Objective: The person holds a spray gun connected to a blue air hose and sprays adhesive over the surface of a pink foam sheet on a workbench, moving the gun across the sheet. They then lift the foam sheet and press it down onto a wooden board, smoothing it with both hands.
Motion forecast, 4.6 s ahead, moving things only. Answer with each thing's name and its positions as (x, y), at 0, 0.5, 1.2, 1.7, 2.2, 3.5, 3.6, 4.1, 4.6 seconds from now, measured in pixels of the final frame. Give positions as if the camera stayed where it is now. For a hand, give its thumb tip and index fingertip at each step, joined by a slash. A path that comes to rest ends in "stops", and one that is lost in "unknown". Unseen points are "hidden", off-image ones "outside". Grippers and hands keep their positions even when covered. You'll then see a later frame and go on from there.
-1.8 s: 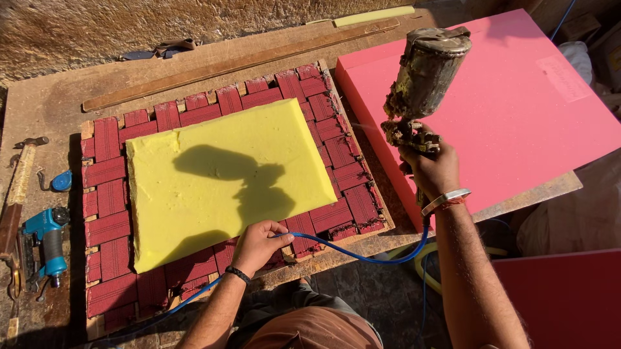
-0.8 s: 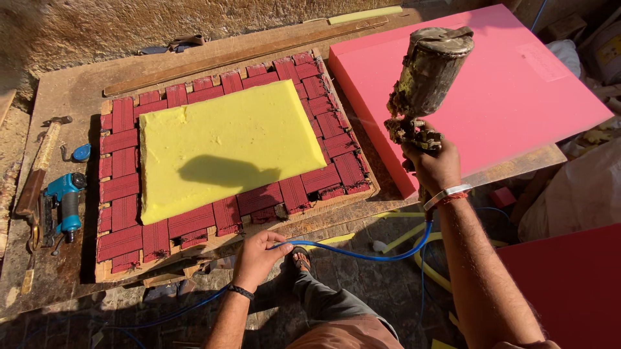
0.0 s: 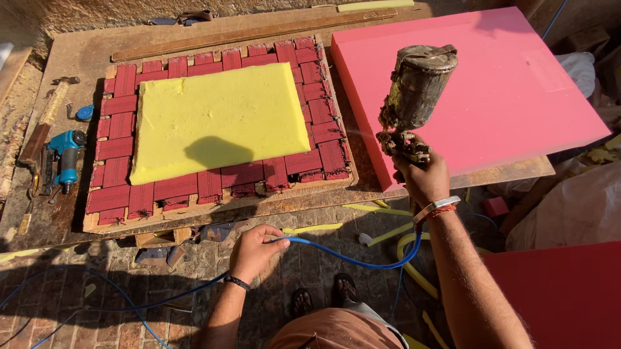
metal spray gun with cup: (412, 109) (419, 132) (418, 167) (411, 163) (402, 165) (329, 169) (316, 180) (265, 203) (298, 202)
blue air hose: (340, 255) (357, 268) (363, 290) (362, 292) (355, 291) (289, 300) (273, 310) (226, 330) (228, 326)
left hand: (285, 244)/(279, 238) (305, 251)/(297, 243) (317, 267)/(308, 254) (312, 266)/(303, 253) (309, 270)/(297, 257) (235, 283)/(228, 269) (224, 287)/(217, 272) (178, 297)/(173, 280) (180, 299)/(176, 282)
right hand: (396, 158)/(405, 139) (406, 178)/(414, 152) (410, 211)/(415, 191) (404, 214)/(409, 194) (397, 215)/(397, 200) (323, 219)/(327, 199) (306, 227)/(311, 206) (250, 255)/(256, 241) (281, 249)/(294, 224)

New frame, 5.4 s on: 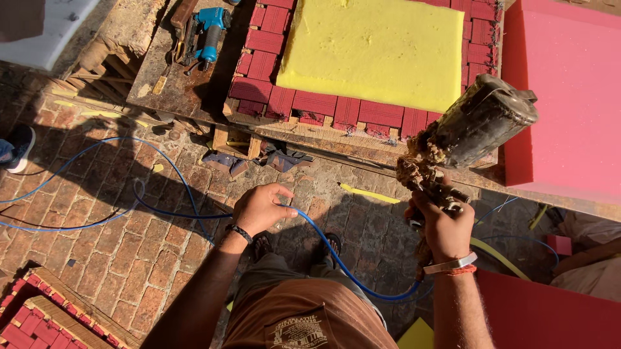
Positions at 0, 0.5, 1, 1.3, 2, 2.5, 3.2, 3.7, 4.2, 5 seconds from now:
metal spray gun with cup: (456, 145) (401, 145) (352, 144) (355, 135) (291, 123) (267, 125) (276, 81) (280, 56) (288, 32) outside
blue air hose: (338, 259) (274, 242) (239, 235) (243, 231) (206, 220) (174, 207) (191, 187) (198, 169) (203, 153) (223, 112)
left hand: (295, 215)/(290, 198) (239, 198)/(238, 181) (212, 190)/(214, 173) (214, 186)/(216, 170) (185, 175)/(191, 159) (162, 163)/(170, 148) (168, 138)/(174, 124) (169, 128)/(174, 112) (169, 117)/(172, 104) (167, 94)/(167, 89)
right hand: (418, 192)/(419, 188) (355, 189)/(369, 173) (310, 187)/(326, 172) (313, 181)/(336, 165) (255, 169)/(274, 151) (226, 165)/(253, 147) (240, 127)/(265, 112) (247, 103)/(271, 86) (259, 81)/(286, 62) outside

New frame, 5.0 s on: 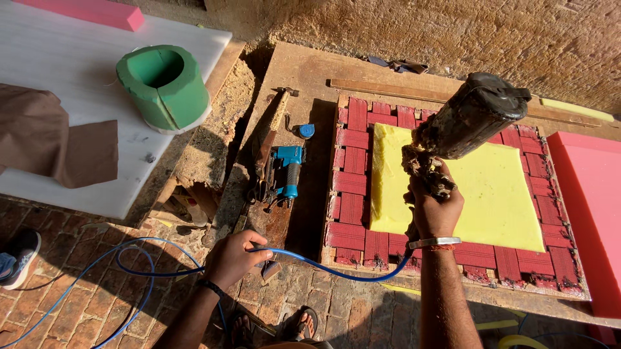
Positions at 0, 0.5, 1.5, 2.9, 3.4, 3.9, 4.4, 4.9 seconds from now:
metal spray gun with cup: (452, 136) (467, 144) (464, 195) (462, 273) (457, 219) (456, 196) (459, 164) (474, 133)
blue air hose: (325, 269) (330, 272) (325, 302) outside (334, 327) (335, 307) (319, 267) (323, 248)
left hand: (269, 253)/(263, 243) (277, 253)/(271, 240) (279, 267)/(276, 252) (293, 298)/(293, 273) (295, 280)/(292, 259) (297, 264)/(295, 247) (286, 227)/(286, 213) (287, 217)/(285, 205)
right hand: (415, 176)/(429, 159) (426, 184)/(439, 167) (425, 233)/(445, 215) (419, 317)/(437, 297) (421, 268)/(442, 245) (424, 243)/(443, 222) (416, 207)/(438, 192) (431, 175)/(450, 159)

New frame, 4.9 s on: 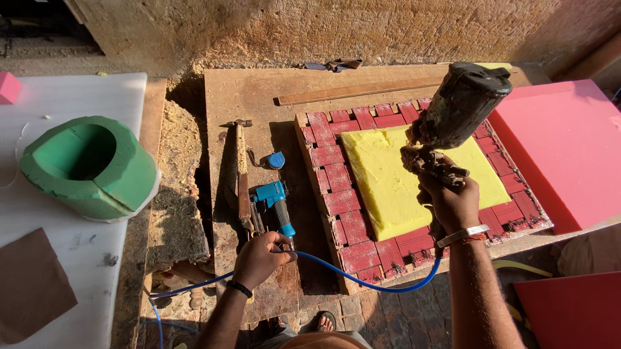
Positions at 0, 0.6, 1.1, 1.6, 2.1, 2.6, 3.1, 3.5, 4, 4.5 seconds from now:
metal spray gun with cup: (446, 128) (465, 106) (478, 93) (490, 90) (506, 94) (517, 96) (537, 93) (539, 90) (552, 85) (567, 88)
blue air hose: (342, 272) (375, 254) (418, 242) (433, 235) (437, 232) (439, 233) (459, 231) (487, 229) (500, 222) (503, 220)
left hand: (295, 256)/(286, 243) (327, 245)/(317, 233) (373, 243)/(360, 232) (390, 235)/(377, 223) (395, 230)/(382, 220) (394, 227)/(383, 217) (412, 228)/(398, 218) (447, 236)/(429, 226) (465, 229)/(446, 220) (464, 222)/(448, 215)
right hand: (422, 175)/(430, 155) (445, 151)/(445, 140) (465, 135)/(464, 120) (477, 133)/(474, 123) (488, 133)/(488, 130) (499, 135)/(505, 122) (518, 133)/(530, 116) (526, 125)/(524, 115) (536, 123)/(541, 109) (548, 124)/(552, 110)

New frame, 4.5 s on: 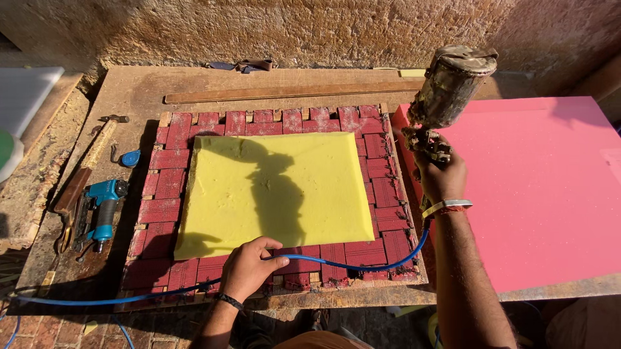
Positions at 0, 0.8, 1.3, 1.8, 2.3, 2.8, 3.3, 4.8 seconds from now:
metal spray gun with cup: (442, 107) (458, 135) (469, 158) (474, 183) (477, 193) (483, 213) (495, 248) (501, 274)
blue air hose: (344, 267) (356, 287) (358, 299) (363, 319) (365, 324) (365, 340) outside outside
left hand: (285, 261)/(278, 248) (299, 268)/(292, 254) (303, 279)/(295, 263) (310, 293)/(303, 277) (312, 297)/(305, 280) (312, 309)/(304, 290) outside/(301, 327) outside
right hand: (416, 151)/(430, 135) (433, 180)/(442, 161) (438, 202)/(449, 183) (443, 225)/(456, 205) (448, 238)/(465, 218) (449, 256)/(468, 236) (460, 293)/(478, 271) (485, 325)/(487, 298)

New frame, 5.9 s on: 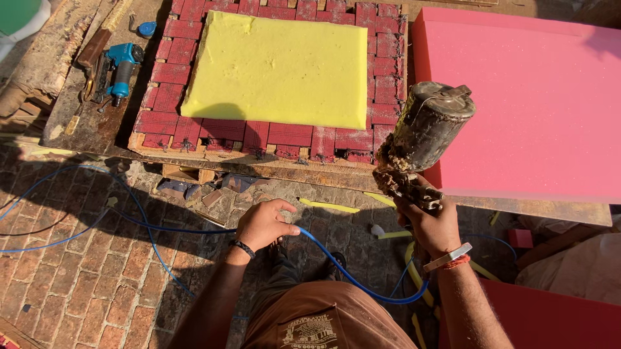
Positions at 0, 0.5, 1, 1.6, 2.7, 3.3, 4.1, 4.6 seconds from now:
metal spray gun with cup: (419, 147) (411, 136) (375, 127) (346, 132) (354, 120) (293, 142) (248, 157) (225, 144)
blue air hose: (340, 267) (332, 259) (304, 253) (285, 250) (286, 253) (204, 250) (168, 256) (157, 255)
left hand: (297, 232)/(293, 213) (290, 223)/(285, 203) (265, 214)/(260, 194) (251, 212)/(249, 195) (243, 215)/(238, 196) (180, 209)/(185, 190) (151, 212)/(160, 191) (135, 208)/(143, 188)
right hand: (398, 200)/(408, 173) (387, 190)/(397, 165) (349, 181)/(358, 167) (321, 188)/(329, 177) (329, 175)/(345, 148) (260, 190)/(271, 181) (208, 206)/(230, 187) (192, 198)/(205, 186)

